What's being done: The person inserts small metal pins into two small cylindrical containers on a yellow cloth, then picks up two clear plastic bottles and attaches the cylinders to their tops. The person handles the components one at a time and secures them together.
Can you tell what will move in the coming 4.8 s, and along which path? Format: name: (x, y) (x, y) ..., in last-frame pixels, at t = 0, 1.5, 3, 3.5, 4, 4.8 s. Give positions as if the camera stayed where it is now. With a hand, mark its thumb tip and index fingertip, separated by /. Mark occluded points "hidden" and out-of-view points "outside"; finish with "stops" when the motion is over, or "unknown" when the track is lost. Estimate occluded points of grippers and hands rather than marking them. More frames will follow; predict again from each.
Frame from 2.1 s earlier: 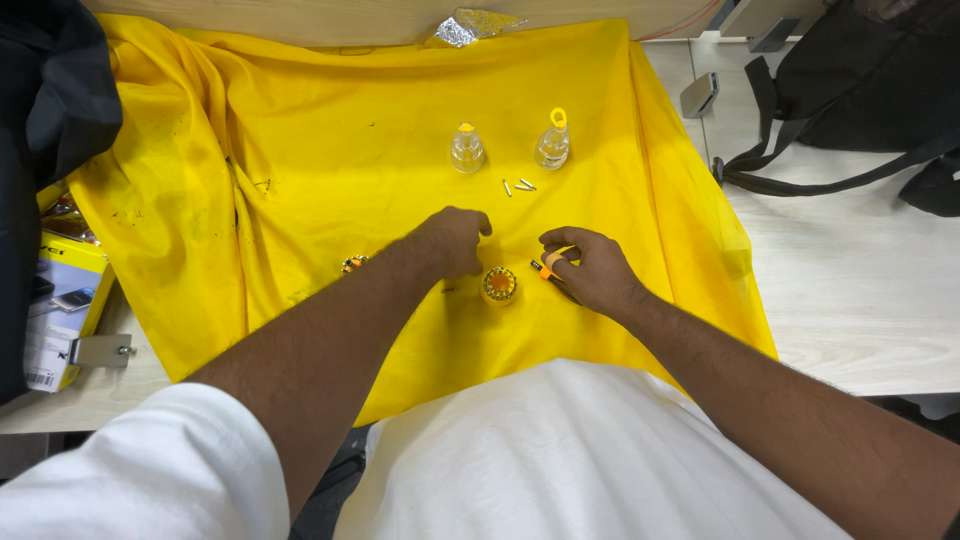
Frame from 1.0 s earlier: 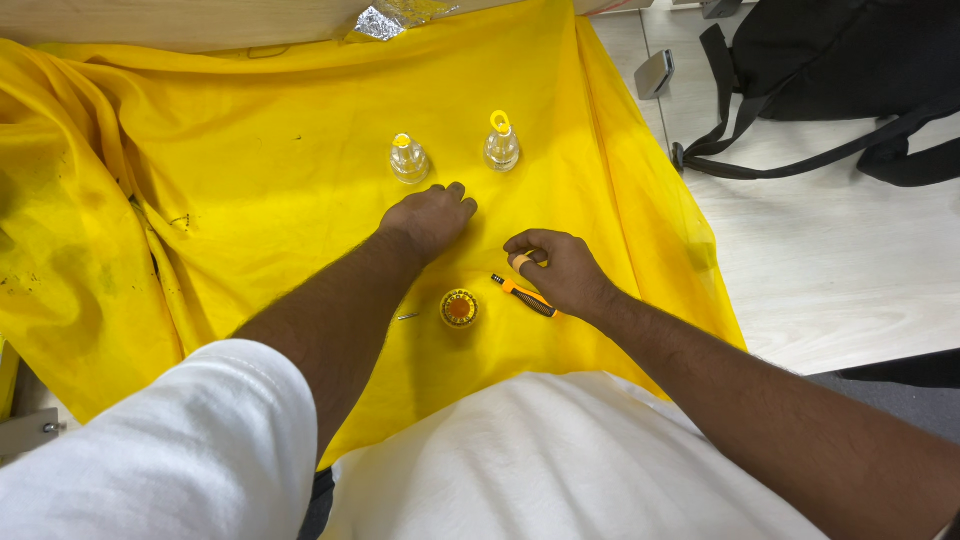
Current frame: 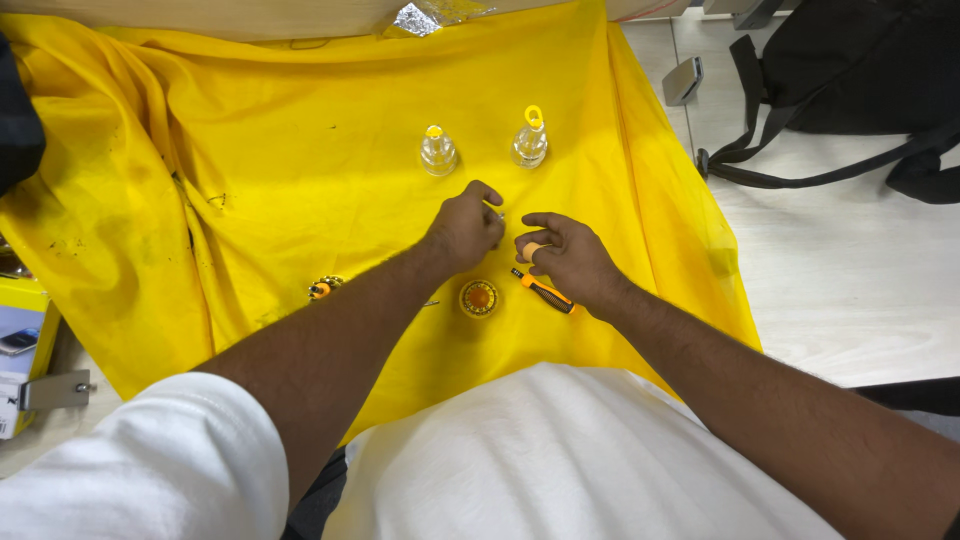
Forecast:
bunch of small metal bits: (499, 216) (452, 245) (476, 247) (482, 241) (448, 247) (451, 253)
left hand: (499, 225)/(492, 206) (452, 253)/(456, 239) (474, 248)/(465, 221) (475, 241)/(471, 221) (469, 253)/(463, 245) (473, 261)/(466, 252)
right hand: (529, 250)/(526, 226) (524, 262)/(516, 253) (489, 253)/(483, 234) (507, 238)/(504, 234) (509, 262)/(504, 253) (503, 276)/(500, 264)

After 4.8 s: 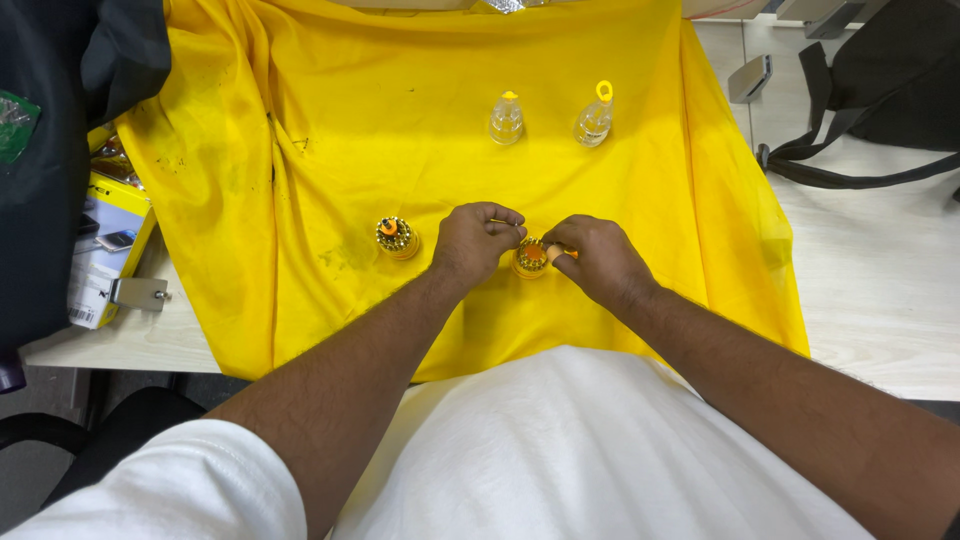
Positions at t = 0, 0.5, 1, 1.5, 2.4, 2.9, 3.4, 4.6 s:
round yellow bit holder with orange centre: (531, 258) (531, 258) (531, 258) (531, 244) (530, 250) (530, 257) (529, 259) (458, 240)
bunch of small metal bits: (502, 224) (550, 222) (562, 229) (550, 240) hidden hidden hidden hidden
left hand: (522, 236)/(515, 227) (542, 218)/(535, 186) (545, 275)/(528, 210) (531, 264)/(527, 223) (539, 266)/(528, 235) (541, 273)/(526, 243) (533, 285)/(532, 233) (474, 265)/(456, 226)
right hand: (551, 253)/(548, 242) (553, 228)/(547, 211) (573, 235)/(570, 225) (564, 246)/(557, 238) (553, 243)/(553, 235) (549, 255)/(544, 244) (627, 239)/(627, 229) (501, 260)/(498, 245)

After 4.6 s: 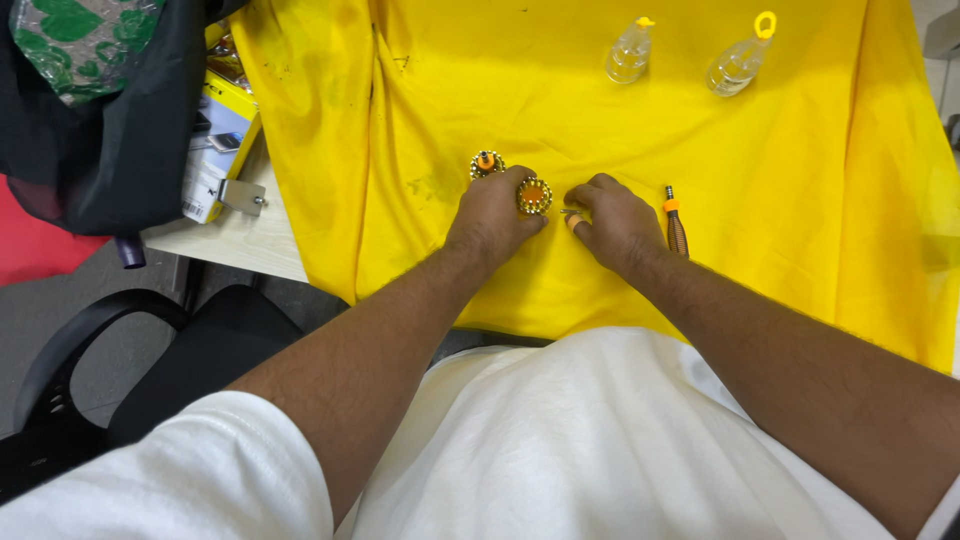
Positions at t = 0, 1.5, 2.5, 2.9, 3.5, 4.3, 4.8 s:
round yellow bit holder with orange centre: (534, 195) (573, 208) (588, 210) stops
orange and black screwdriver handle: (675, 225) hidden hidden hidden hidden (648, 217) (675, 187)
single small metal bit: (567, 212) (600, 196) (604, 199) hidden hidden hidden hidden
left hand: (543, 222)/(529, 176) (575, 236)/(570, 187) (589, 239)/(582, 192) (587, 243)/(582, 197) (593, 236)/(582, 187) (590, 235)/(583, 182) (593, 242)/(581, 185)
right hand: (572, 221)/(571, 203) (611, 199)/(605, 188) (610, 207)/(605, 195) (608, 207)/(604, 199) (617, 198)/(610, 199) (643, 231)/(659, 221) (666, 200)/(668, 194)

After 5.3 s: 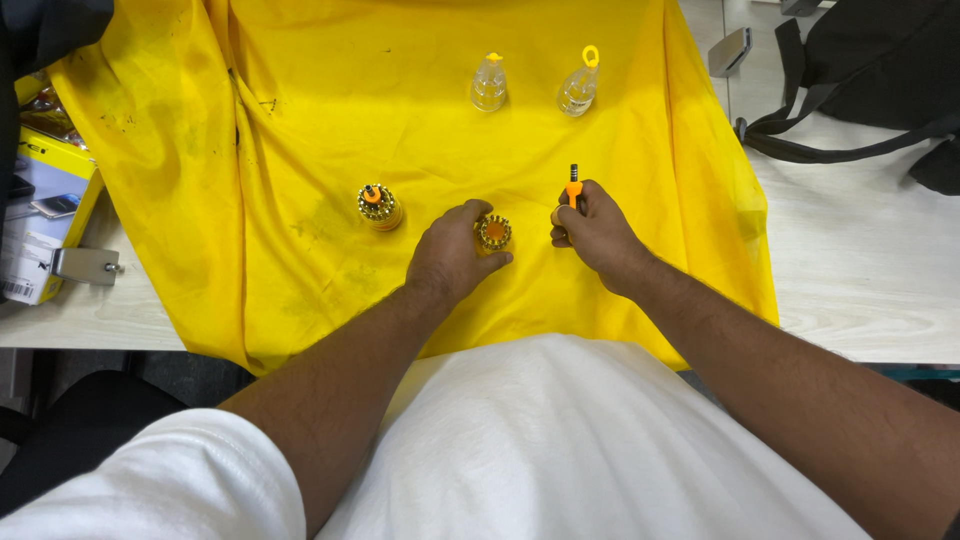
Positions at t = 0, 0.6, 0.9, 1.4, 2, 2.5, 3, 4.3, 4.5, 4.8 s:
orange and black screwdriver handle: (574, 195) (543, 207) (541, 206) (545, 208) (553, 215) (559, 202) (526, 201) (511, 224) stops
left hand: (504, 261)/(485, 212) (512, 246)/(503, 199) (513, 247)/(497, 214) (516, 250)/(499, 212) (512, 253)/(496, 205) (507, 256)/(497, 207) (509, 251)/(496, 216) stops
right hand: (553, 208)/(555, 204) (514, 221)/(517, 225) (519, 220)/(517, 223) (522, 223)/(521, 225) (545, 221)/(539, 213) (547, 206)/(546, 191) (524, 211)/(523, 191) (519, 237)/(510, 212) stops

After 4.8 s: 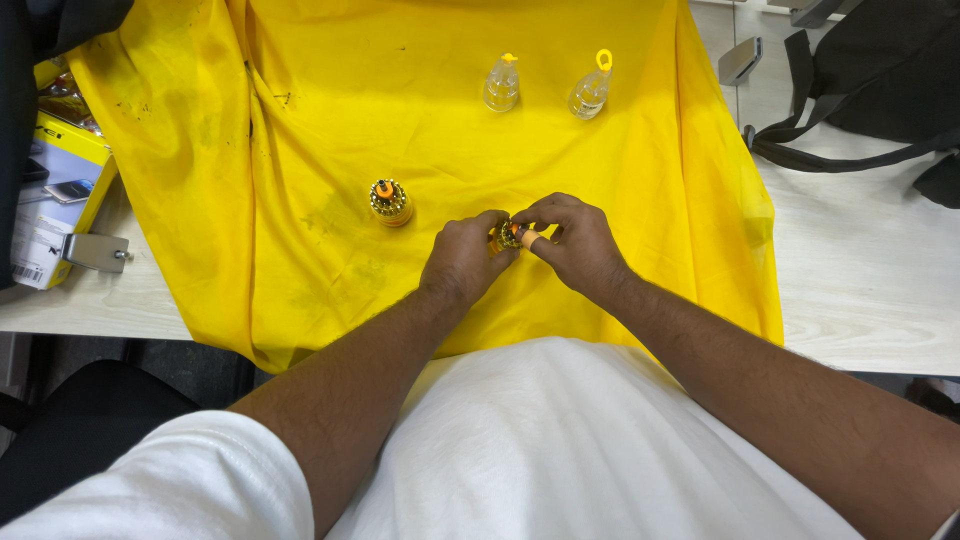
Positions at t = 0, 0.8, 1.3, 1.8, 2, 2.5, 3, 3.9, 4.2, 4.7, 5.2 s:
round yellow bit holder with orange centre: (509, 235) (515, 233) (520, 238) (570, 211) stops
round yellow bit holder with handle: (390, 201) (390, 201) (387, 200) (449, 203) (483, 208) (490, 212) stops
orange and black screwdriver handle: (521, 229) (521, 225) (525, 230) (578, 201) (588, 202) (586, 204) (586, 204) (584, 202) (584, 198) hidden hidden
left hand: (516, 253)/(504, 220) (482, 255)/(465, 230) (415, 217)/(361, 175) (470, 224)/(441, 187) (498, 232)/(475, 190) (500, 238)/(483, 197) (505, 231)/(486, 190) (507, 223)/(486, 182) (502, 208)/(486, 185) (503, 203)/(483, 195) (499, 203)/(486, 198)
right hand: (523, 238)/(516, 222) (515, 257)/(523, 204) (521, 255)/(524, 213) (566, 226)/(581, 191) (576, 228)/(591, 193) (576, 230)/(589, 192) (571, 228)/(584, 188) (568, 218)/(581, 185) (575, 210)/(581, 187) (581, 203)/(587, 195) (586, 205)/(588, 193)

